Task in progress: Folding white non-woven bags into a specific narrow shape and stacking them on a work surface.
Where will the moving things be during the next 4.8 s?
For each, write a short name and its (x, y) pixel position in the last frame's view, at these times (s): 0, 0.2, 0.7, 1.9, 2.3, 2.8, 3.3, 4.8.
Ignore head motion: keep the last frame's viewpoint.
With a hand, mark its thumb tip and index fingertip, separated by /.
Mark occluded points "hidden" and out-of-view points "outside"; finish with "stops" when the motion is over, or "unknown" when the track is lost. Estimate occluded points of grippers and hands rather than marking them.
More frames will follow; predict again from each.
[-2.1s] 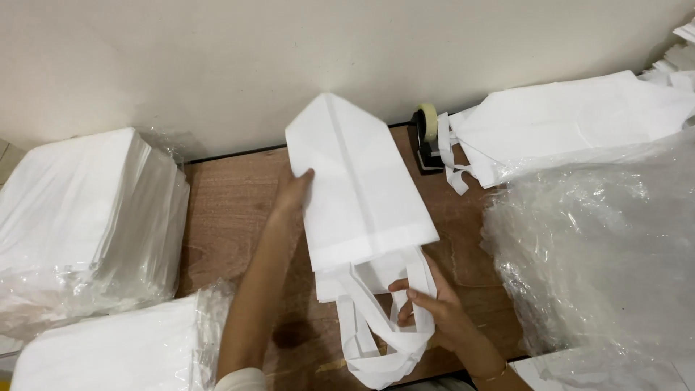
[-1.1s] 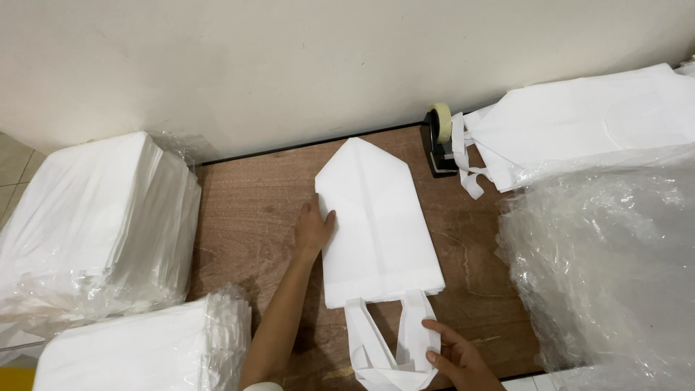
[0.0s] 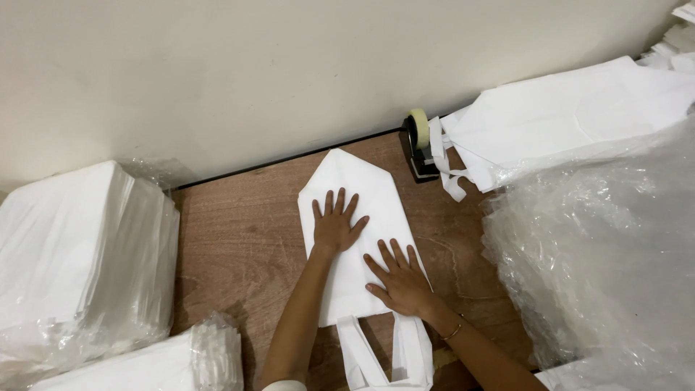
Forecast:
white non-woven bag: (565, 117) (565, 117) (565, 117) (640, 34) (643, 98) (449, 84) (353, 219) (360, 246)
left hand: (368, 217)/(356, 197) (368, 215)/(356, 198) (504, 173)/(493, 154) (534, 118)/(528, 96) (560, 100)/(520, 24) (382, 74)/(374, 63) (310, 211)/(305, 200) (364, 207)/(350, 183)
right hand: (366, 285)/(365, 258) (384, 304)/(376, 276) (487, 161)/(494, 143) outside outside (525, 211)/(494, 202) (417, 321)/(430, 288) (359, 295)/(360, 265)

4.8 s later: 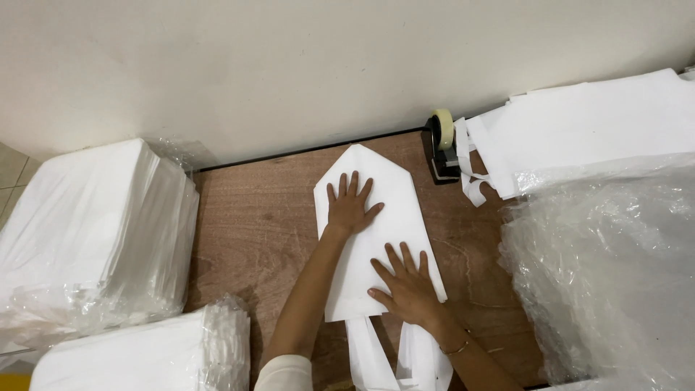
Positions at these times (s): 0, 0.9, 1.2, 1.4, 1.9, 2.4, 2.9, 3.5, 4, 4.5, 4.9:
white non-woven bag: (592, 130) (592, 130) (592, 130) (609, 121) (625, 113) (590, 91) (512, 159) (469, 177) (368, 238) (371, 239) (374, 238)
left hand: (382, 203)/(369, 179) (416, 193)/(408, 173) (490, 211)/(493, 180) (484, 198)/(484, 174) (505, 165)/(506, 163) (413, 125)/(426, 139) (405, 123)/(408, 100) (385, 136)/(373, 95) (330, 227)/(314, 200) (335, 230)/(320, 207) (340, 237)/(321, 215)
right hand: (370, 290)/(373, 261) (481, 218)/(481, 196) (495, 204)/(495, 184) (498, 202)/(498, 179) (515, 171)/(517, 161) (655, 88)/(661, 75) (573, 187)/(565, 182) (541, 228)/(547, 224) (440, 291)/(443, 259) (430, 321)/(427, 293) (433, 320)/(431, 297)

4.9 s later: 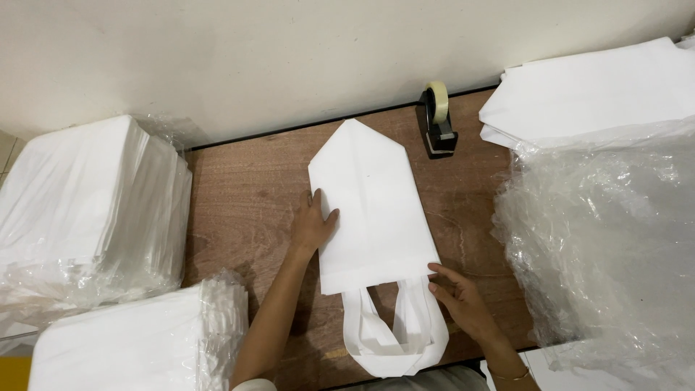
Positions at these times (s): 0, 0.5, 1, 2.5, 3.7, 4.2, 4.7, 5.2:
white non-woven bag: (597, 93) (597, 93) (597, 93) (597, 93) (517, 33) (371, 132) (375, 207) (374, 210)
left hand: (337, 210)/(318, 189) (364, 195)/(348, 171) (371, 192)/(357, 172) (502, 171)/(499, 158) (477, 30)/(475, 17) (317, 130)/(303, 125) (322, 199)/(312, 187) (319, 202)/(310, 189)
right hand: (430, 287)/(427, 266) (399, 241)/(401, 214) (377, 241)/(376, 215) (510, 137)/(523, 121) outside (474, 256)/(454, 201) (427, 310)/(422, 281) (427, 327)/(419, 304)

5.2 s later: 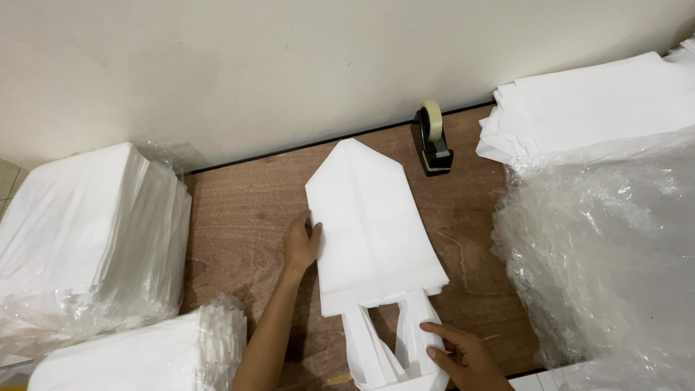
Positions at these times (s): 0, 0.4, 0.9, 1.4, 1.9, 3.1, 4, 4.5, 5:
left hand: (318, 223)/(308, 210) (319, 226)/(310, 212) (319, 224)/(312, 211) (371, 199)/(361, 179) (373, 191)/(354, 171) (386, 161)/(365, 141) (380, 214)/(363, 187) (368, 210)/(347, 178) (308, 212)/(304, 205)
right hand: (430, 351)/(421, 326) (429, 359)/(422, 336) (432, 357)/(425, 338) (364, 277)/(364, 247) (366, 289)/(364, 254) (368, 289)/(367, 254) (378, 314)/(370, 281) (401, 306)/(389, 280) (413, 201)/(408, 193)

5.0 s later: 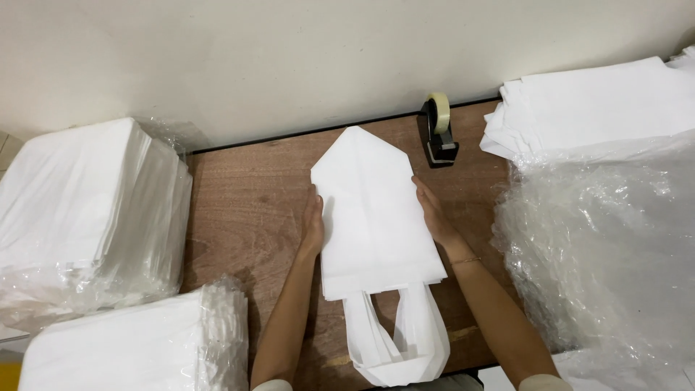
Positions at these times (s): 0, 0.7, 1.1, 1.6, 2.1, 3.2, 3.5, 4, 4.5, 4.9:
white non-woven bag: (603, 106) (603, 106) (603, 106) (603, 106) (603, 106) (603, 106) (603, 106) (601, 104) (602, 87) (506, 122)
left hand: (316, 192)/(311, 186) (314, 185)/(306, 179) (324, 188)/(312, 183) (328, 185)/(311, 178) (333, 197)/(314, 187) (527, 143)/(511, 123) (551, 156)/(544, 140) (546, 170)/(536, 158) (558, 157)/(541, 142) (459, 78)/(480, 99)
right hand: (421, 186)/(414, 178) (425, 182)/(424, 173) (420, 186)/(418, 176) (422, 188)/(423, 176) (414, 201)/(420, 181) (540, 133)/(551, 119) (553, 133)/(573, 119) (541, 148)/(562, 129) (633, 97)/(620, 98) (621, 153)/(603, 138)

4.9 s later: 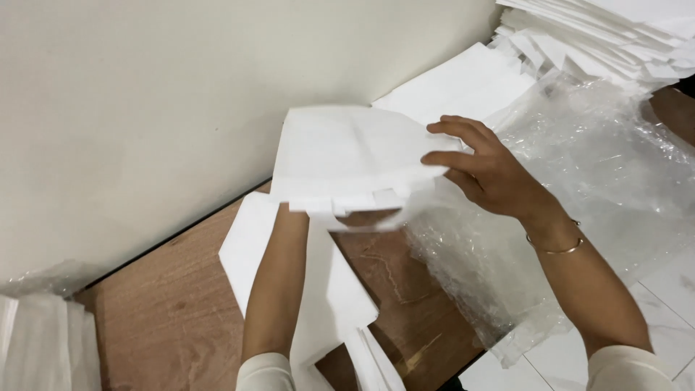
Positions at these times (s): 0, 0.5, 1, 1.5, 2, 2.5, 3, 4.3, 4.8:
white non-woven bag: (364, 155) (257, 186) (181, 214) (247, 255) (282, 277) (284, 277) (282, 286) stops
left hand: (305, 133)/(340, 138) (182, 187)/(173, 158) (93, 220)/(88, 194) (178, 251)/(164, 230) (232, 277)/(212, 255) (241, 282)/(229, 263) (261, 262)/(245, 243) (284, 239)/(262, 222) (282, 239)/(258, 224)
right hand: (442, 167)/(422, 159) (435, 209)/(418, 161) (360, 246)/(297, 228) (340, 329)/(341, 330) (359, 362)/(372, 296) (379, 373)/(363, 351) (338, 337)/(332, 310) (310, 349)/(297, 322) (313, 350)/(301, 323)

